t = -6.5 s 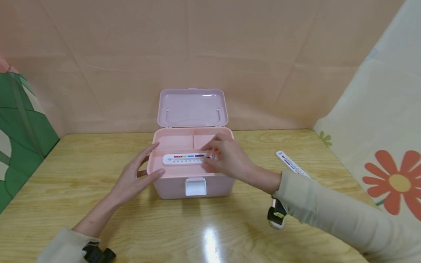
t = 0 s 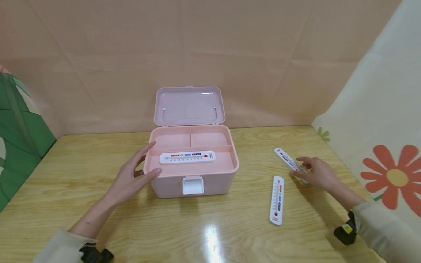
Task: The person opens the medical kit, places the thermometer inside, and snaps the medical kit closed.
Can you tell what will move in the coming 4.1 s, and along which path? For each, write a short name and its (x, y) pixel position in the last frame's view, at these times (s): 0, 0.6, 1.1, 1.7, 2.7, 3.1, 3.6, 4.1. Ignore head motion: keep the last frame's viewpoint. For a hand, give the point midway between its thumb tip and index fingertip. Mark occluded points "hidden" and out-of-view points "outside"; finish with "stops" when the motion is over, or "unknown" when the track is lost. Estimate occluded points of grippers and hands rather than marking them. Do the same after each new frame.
white plastic thermometer: (292, 165) (292, 164) (291, 164) (290, 163) (294, 154) (291, 148) (286, 147) (279, 146)
right hand: (302, 166) (300, 166) (300, 167) (299, 165) (304, 158) (303, 153) (298, 151) (291, 149)

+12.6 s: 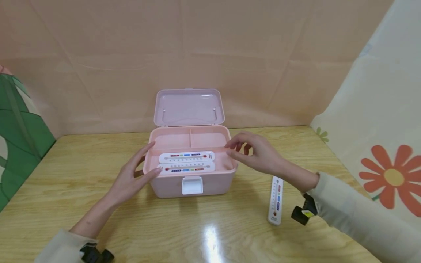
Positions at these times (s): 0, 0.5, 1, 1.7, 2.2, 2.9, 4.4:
right hand: (235, 152) (243, 153) (253, 158) (265, 168) (271, 178) (276, 186) (281, 197)

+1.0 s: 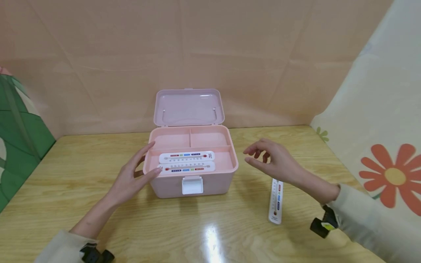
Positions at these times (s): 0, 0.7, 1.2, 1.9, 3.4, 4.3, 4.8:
white plastic thermometer: (276, 199) (276, 199) (276, 199) (276, 199) (277, 199) (272, 190) (274, 191)
right hand: (253, 158) (265, 167) (272, 177) (276, 186) (282, 196) stops

